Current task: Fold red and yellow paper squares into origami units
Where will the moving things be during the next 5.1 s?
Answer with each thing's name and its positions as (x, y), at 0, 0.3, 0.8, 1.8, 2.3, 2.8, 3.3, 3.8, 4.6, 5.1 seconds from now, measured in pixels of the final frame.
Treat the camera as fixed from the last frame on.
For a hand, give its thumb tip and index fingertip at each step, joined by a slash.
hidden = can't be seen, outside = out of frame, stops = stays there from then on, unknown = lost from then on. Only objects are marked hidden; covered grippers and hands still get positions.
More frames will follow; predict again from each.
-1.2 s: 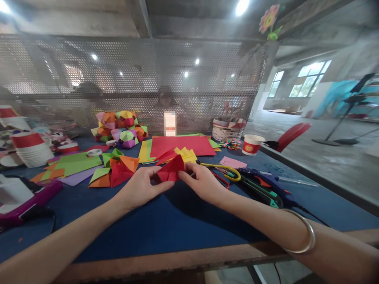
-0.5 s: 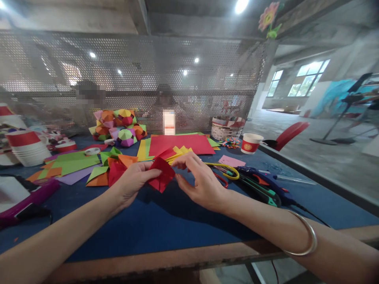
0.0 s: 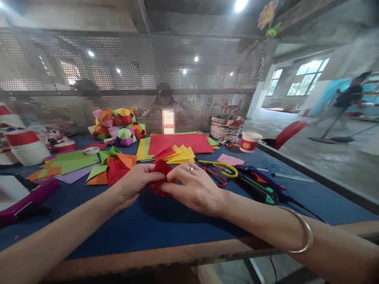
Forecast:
small red folded origami unit: (160, 175) (162, 177) (161, 178) (160, 178) (159, 178) (168, 180) (168, 178) (170, 175) (170, 174) (170, 172)
left hand: (171, 178)/(169, 179) (172, 180)/(170, 179) (168, 179)/(167, 175) (171, 183)/(165, 174) (172, 180)/(167, 175) (176, 183)/(172, 180) (175, 182)/(170, 183) (178, 180)/(165, 188) (174, 181)/(158, 187) (172, 180)/(158, 185)
right hand: (168, 188)/(159, 188) (171, 187)/(164, 192) (172, 193)/(166, 194) (170, 185)/(167, 192) (166, 183)/(169, 184) (173, 181)/(169, 174) (171, 179)/(170, 178) (174, 175)/(172, 173) (169, 180)/(176, 184) (174, 178)/(173, 181)

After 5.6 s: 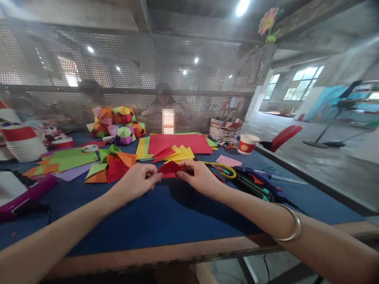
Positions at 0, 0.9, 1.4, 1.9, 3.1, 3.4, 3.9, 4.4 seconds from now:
small red folded origami unit: (169, 170) (153, 173) (128, 155) (131, 159) (128, 156) stops
creased red paper square: (165, 152) (165, 152) (165, 152) (165, 152) (165, 152) (165, 152) (163, 151) (168, 164)
left hand: (166, 176)/(154, 185) (154, 170)/(157, 169) (124, 154)/(128, 147) (130, 159)/(134, 159) (133, 167)/(145, 163) (154, 158)/(158, 155) (159, 147)/(162, 146) (162, 163)/(164, 152)
right hand: (176, 174)/(175, 175) (172, 174)/(170, 168) (177, 175)/(173, 170) (177, 177)/(172, 171) (176, 179)/(171, 175) (176, 179)/(171, 177) (178, 173)/(173, 172) (177, 160)/(183, 153)

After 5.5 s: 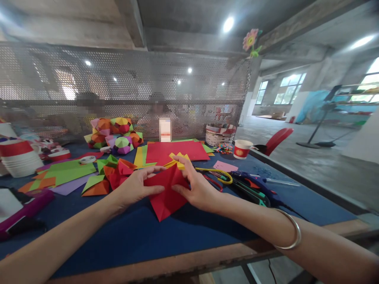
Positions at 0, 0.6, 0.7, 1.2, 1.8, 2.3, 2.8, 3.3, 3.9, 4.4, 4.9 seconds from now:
creased red paper square: (168, 191) (161, 191) (161, 188) (160, 179) (167, 186) (168, 188) (169, 190) (172, 195) stops
left hand: (168, 188)/(166, 169) (166, 185)/(166, 179) (165, 182)/(165, 177) (168, 182)/(168, 179) (176, 188)/(166, 197) (175, 185)/(167, 197) (175, 183)/(164, 197) (174, 187)/(160, 202) (176, 196)/(170, 203) (175, 195)/(167, 204) (176, 196)/(166, 204)
right hand: (173, 187)/(171, 158) (179, 191)/(160, 179) (179, 193)/(158, 181) (168, 188)/(169, 192) (170, 180)/(176, 179) (170, 181)/(171, 185) (171, 181)/(170, 186) (168, 182)/(170, 186) (170, 180)/(171, 186) stops

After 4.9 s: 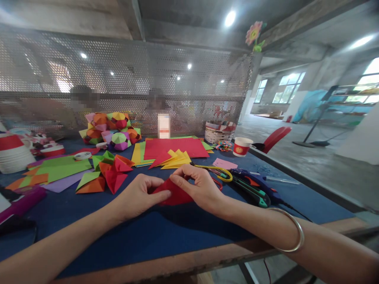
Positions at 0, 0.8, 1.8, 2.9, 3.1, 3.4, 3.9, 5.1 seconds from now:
creased red paper square: (174, 192) (173, 190) (173, 190) (172, 189) (170, 195) (166, 186) (164, 183) (164, 186)
left hand: (174, 194)/(164, 202) (182, 193)/(171, 200) (185, 204)/(165, 206) (173, 190)/(165, 192) (180, 200)/(172, 203) (176, 198)/(165, 197) (172, 189)/(160, 195) (168, 194)/(156, 197)
right hand: (170, 176)/(172, 184) (171, 174)/(176, 184) (172, 176)/(174, 181) (173, 174)/(177, 181) (169, 180)/(170, 186) (160, 189)/(166, 178) (163, 196)/(165, 174) (170, 170)/(174, 179)

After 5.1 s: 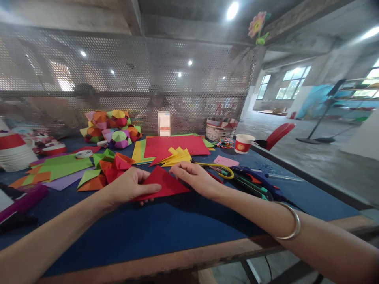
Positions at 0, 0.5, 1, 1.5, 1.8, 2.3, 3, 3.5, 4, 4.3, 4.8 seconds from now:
creased red paper square: (164, 184) (170, 197) (174, 191) (172, 195) (168, 203) (167, 187) (163, 188) (166, 183) (165, 189) (162, 193) (162, 193)
left hand: (168, 191)/(156, 194) (180, 206)/(164, 207) (169, 206)/(150, 209) (156, 179)/(145, 191) (162, 193)/(165, 191) (161, 189)/(160, 186) (154, 187)/(162, 175) (143, 185)/(156, 191) (142, 192)/(153, 194) (138, 196)/(150, 197) (140, 201)/(153, 200)
right hand: (170, 167)/(174, 176) (164, 181)/(171, 188) (170, 178)/(175, 183) (171, 181)/(176, 186) (166, 188)/(170, 193) (170, 173)/(170, 175) (170, 184)/(169, 184) (180, 173)/(175, 165) (190, 194)/(167, 184) (175, 206)/(167, 192) (170, 202)/(175, 204)

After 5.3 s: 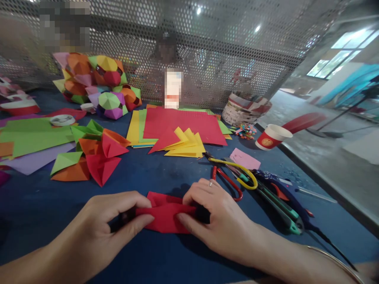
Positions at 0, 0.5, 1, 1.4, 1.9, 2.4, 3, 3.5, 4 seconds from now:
creased red paper square: (166, 214) (169, 220) (169, 221) (168, 223) (168, 222) (167, 229) (168, 229) (167, 228) (167, 224)
left hand: (150, 211)/(147, 216) (153, 207)/(156, 205) (159, 212)/(151, 218) (162, 216)/(150, 225) (163, 210)/(151, 225) (155, 209)/(140, 231) (151, 210)/(147, 228) (143, 216)/(161, 210) (137, 270)/(182, 258)
right hand: (178, 213)/(185, 212) (173, 216)/(185, 214) (173, 213)/(181, 217) (173, 211)/(180, 217) (173, 209)/(178, 217) (173, 211)/(179, 217) (172, 210)/(181, 213) (173, 211)/(178, 208) (174, 210)/(176, 206)

